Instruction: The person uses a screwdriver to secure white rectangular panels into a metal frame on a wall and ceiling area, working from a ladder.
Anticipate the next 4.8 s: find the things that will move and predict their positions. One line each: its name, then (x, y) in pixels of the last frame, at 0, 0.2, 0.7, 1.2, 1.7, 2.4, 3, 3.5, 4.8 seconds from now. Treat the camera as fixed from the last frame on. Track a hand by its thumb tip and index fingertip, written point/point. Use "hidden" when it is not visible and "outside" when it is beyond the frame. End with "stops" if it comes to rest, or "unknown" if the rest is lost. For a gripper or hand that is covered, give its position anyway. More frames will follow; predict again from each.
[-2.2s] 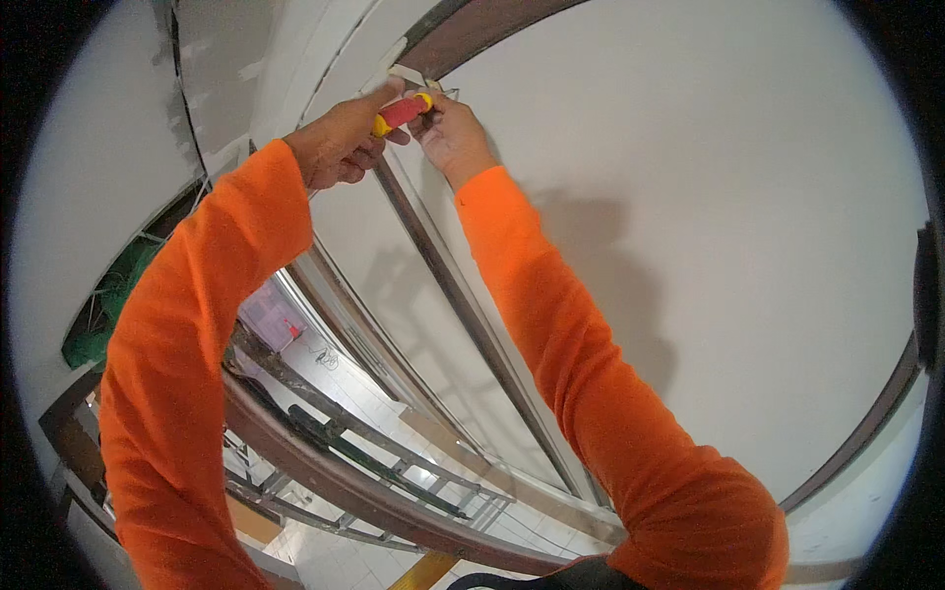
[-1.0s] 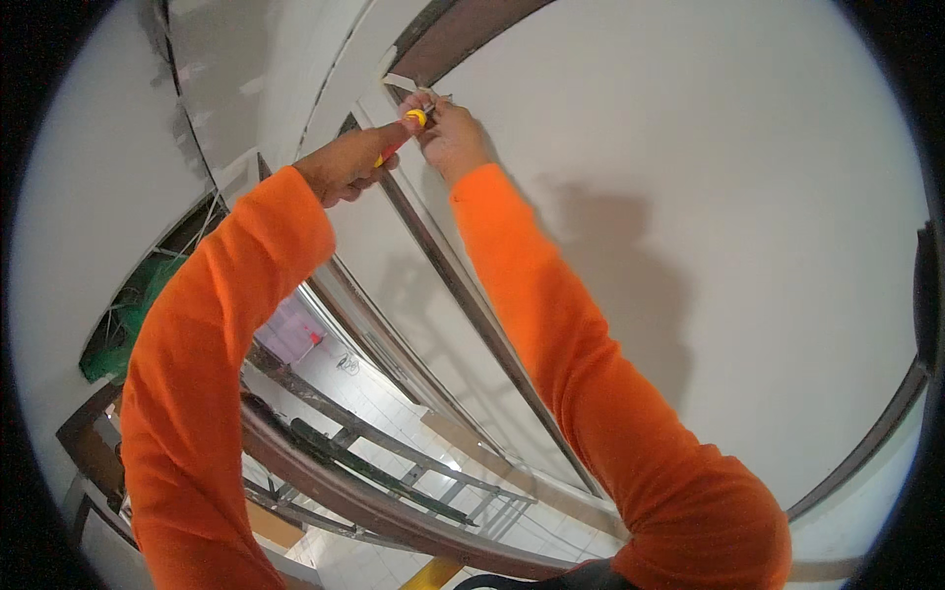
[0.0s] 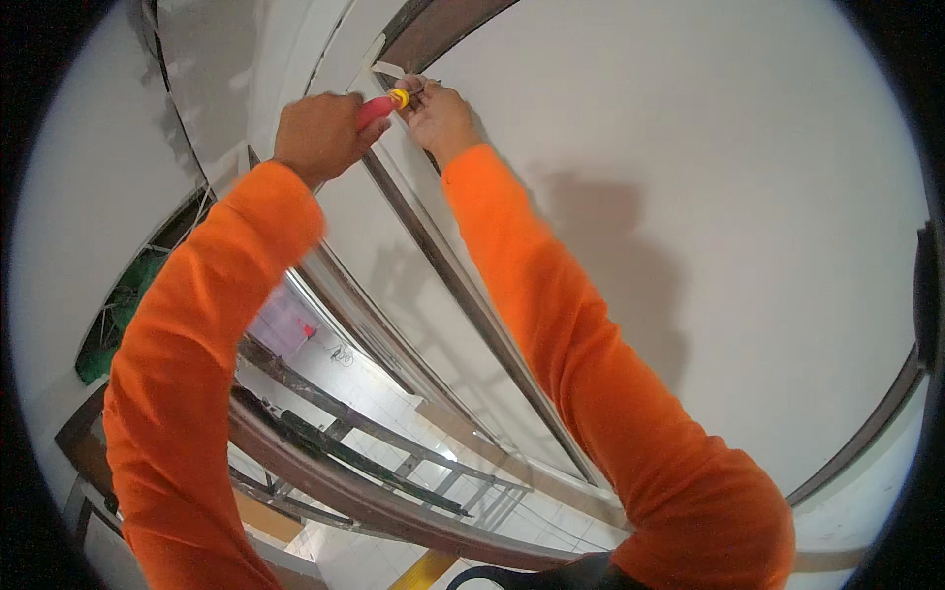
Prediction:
red and yellow screwdriver: (387, 105) (391, 109) (397, 107) (398, 107) (399, 106) (394, 102) (414, 66) (401, 93) (385, 99)
left hand: (380, 123)/(353, 111) (393, 99)/(374, 123) (400, 119)/(394, 138) (405, 124)/(367, 135) (401, 134)/(365, 112) (390, 128)/(365, 104) (429, 67)/(401, 79) (392, 108)/(373, 114) (384, 114)/(366, 113)
right hand: (426, 79)/(411, 77) (432, 81)/(417, 77) (426, 79)/(412, 77) (428, 82)/(414, 83) (427, 75)/(409, 77) (431, 83)/(414, 82) (443, 51)/(427, 53) (425, 77)/(411, 73) (422, 83)/(404, 80)

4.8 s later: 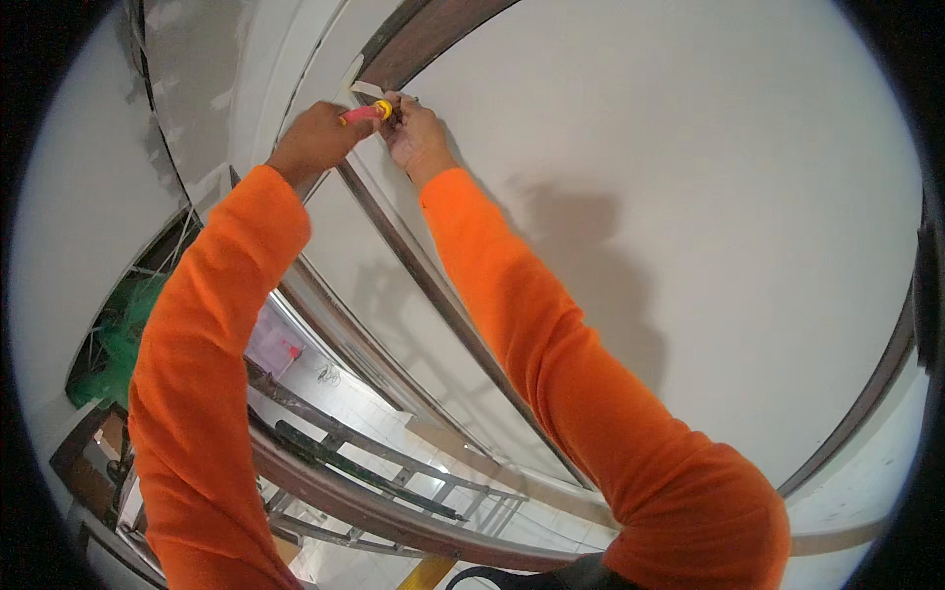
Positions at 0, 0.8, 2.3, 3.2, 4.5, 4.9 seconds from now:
red and yellow screwdriver: (371, 112) (382, 120) (598, 481) (699, 542) (648, 518) (651, 528)
left hand: (371, 127)/(352, 126) (377, 127)/(354, 135) (319, 102)/(316, 100) (675, 555)/(683, 537) (529, 513)/(549, 486) (542, 520)/(566, 492)
right hand: (405, 97)/(388, 94) (408, 106)/(395, 100) (593, 462)/(590, 474) (698, 542)/(701, 539) (663, 526)/(666, 505) (674, 542)/(672, 514)

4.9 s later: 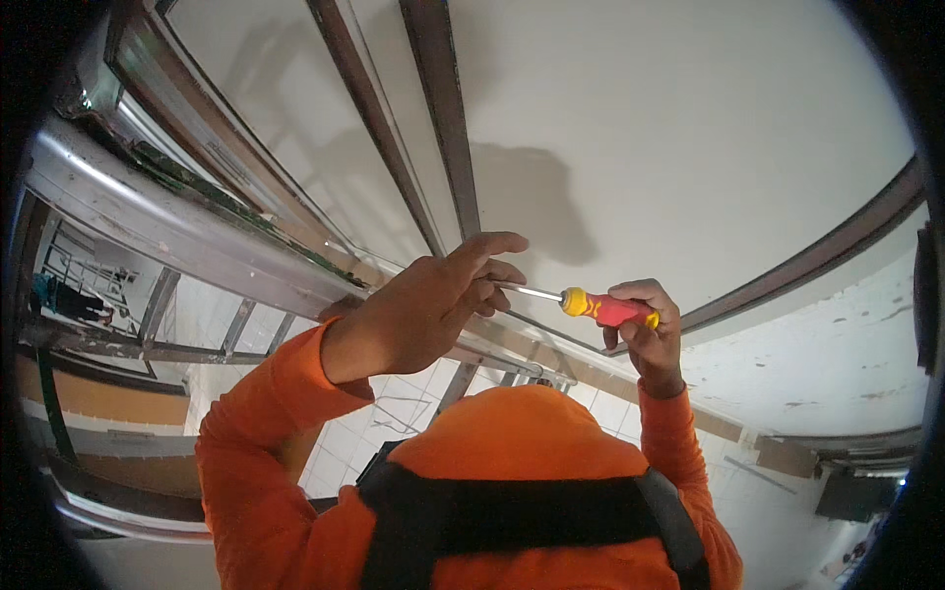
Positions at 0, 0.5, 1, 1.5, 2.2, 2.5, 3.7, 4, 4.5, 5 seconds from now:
red and yellow screwdriver: (594, 305) (619, 303) (611, 309) (551, 335) (867, 273) hidden hidden hidden hidden hidden
left hand: (492, 278)/(512, 246) (505, 288)/(521, 257) (498, 326)/(530, 285) (496, 331)/(521, 287) (467, 366)/(481, 297) (475, 366)/(475, 302) (467, 374)/(492, 322) (463, 368)/(490, 315) (475, 359)/(481, 303) (667, 361)/(699, 303)
right hand: (621, 325)/(616, 293) (642, 324)/(640, 290) (646, 329)/(631, 302) (572, 341)/(551, 323) (865, 313)/(867, 282) unknown

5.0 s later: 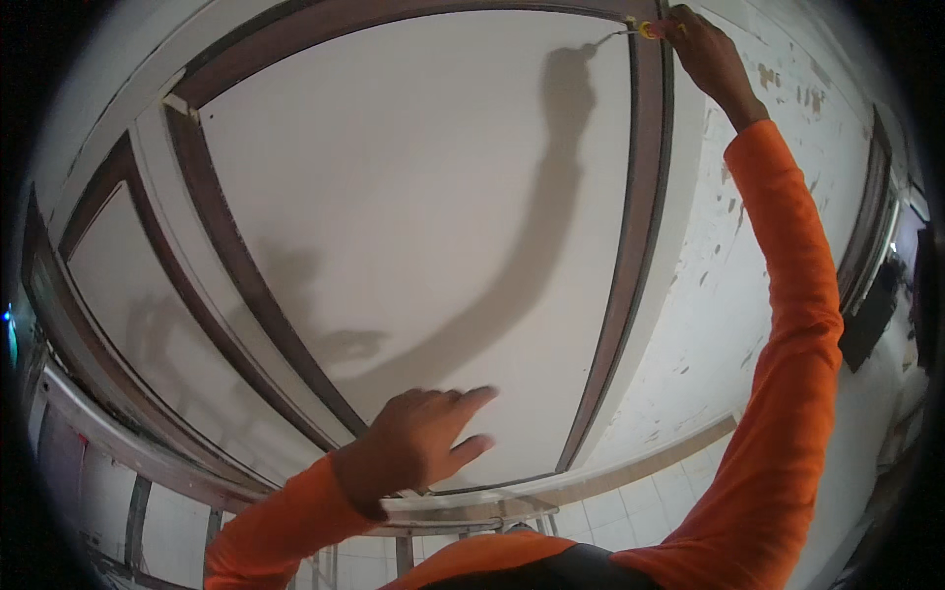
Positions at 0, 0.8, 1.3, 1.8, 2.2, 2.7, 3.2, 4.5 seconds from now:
left hand: (486, 442)/(485, 389) (437, 87)/(412, 43) (430, 86)/(411, 44) (425, 78)/(411, 38) (433, 51)/(416, 12) (418, 30)/(397, 6) stops
right hand: (665, 31)/(660, 23) (686, 17)/(681, 5) (669, 18)/(671, 4) (682, 42)/(692, 42) (684, 40)/(693, 40) (682, 20)/(687, 20) (667, 16)/(669, 8) (682, 31)/(684, 24)

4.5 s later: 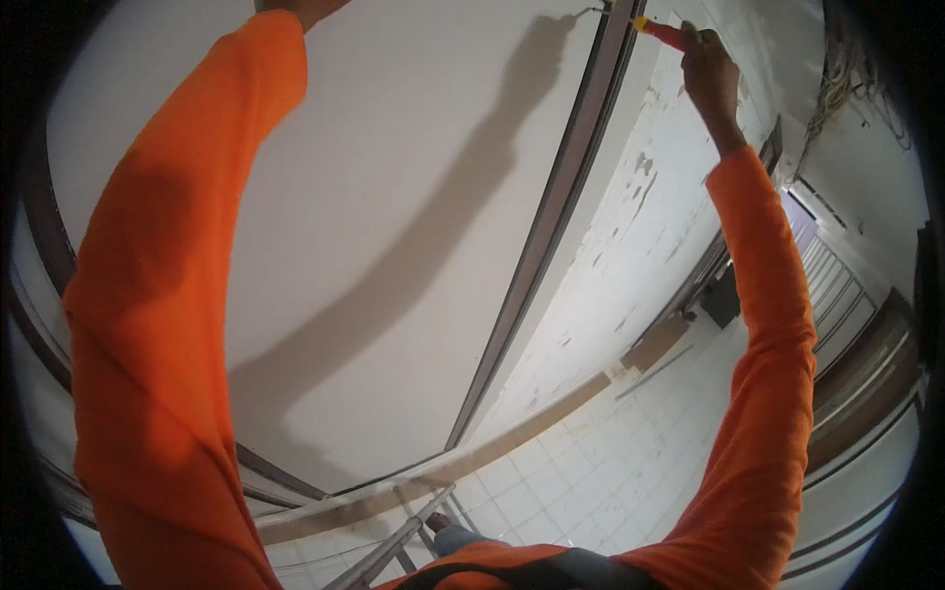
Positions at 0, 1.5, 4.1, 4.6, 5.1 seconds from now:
red and yellow screwdriver: (656, 29) (654, 22) hidden (631, 19) (634, 20)
right hand: (675, 34)/(676, 28) (684, 12)/(692, 19) (638, 10)/(652, 14) (637, 21)/(642, 18) (634, 15)/(639, 30)

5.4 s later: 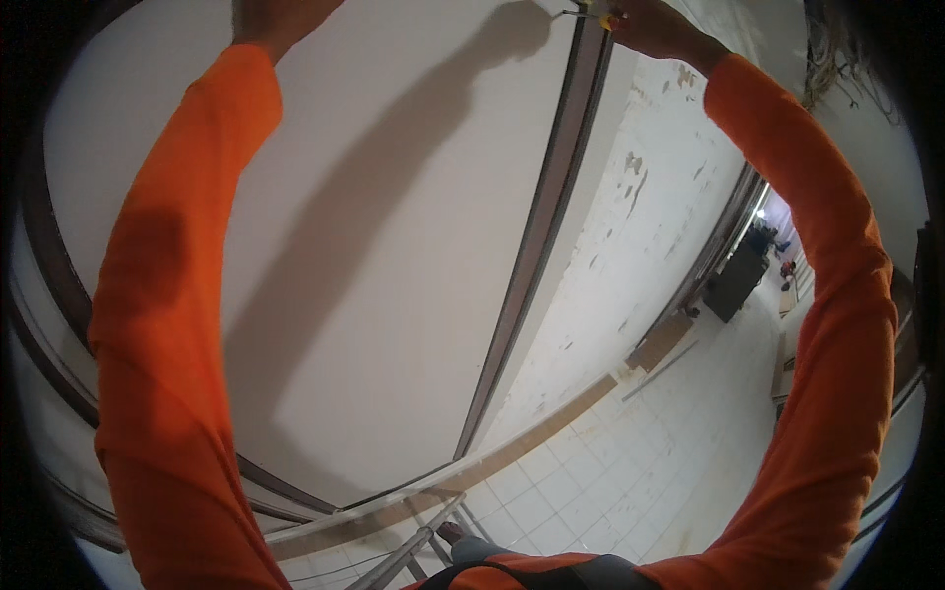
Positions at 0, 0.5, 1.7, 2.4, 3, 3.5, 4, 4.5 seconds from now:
red and yellow screwdriver: (613, 21) (649, 34) (438, 273) (491, 306) (489, 325) (489, 344) (499, 353) (491, 376)
left hand: outside outside (251, 352)/(229, 340) (289, 441)/(283, 434) (321, 473)/(320, 472) (333, 494)/(323, 485) (401, 533)/(395, 533) (432, 589)/outside
right hand: (603, 28)/(614, 24) (598, 10)/(604, 17) (434, 285)/(453, 238) (485, 315)/(492, 281) (488, 336)/(490, 307) (478, 352)/(475, 345) (489, 358)/(483, 346) (478, 382)/(479, 359)

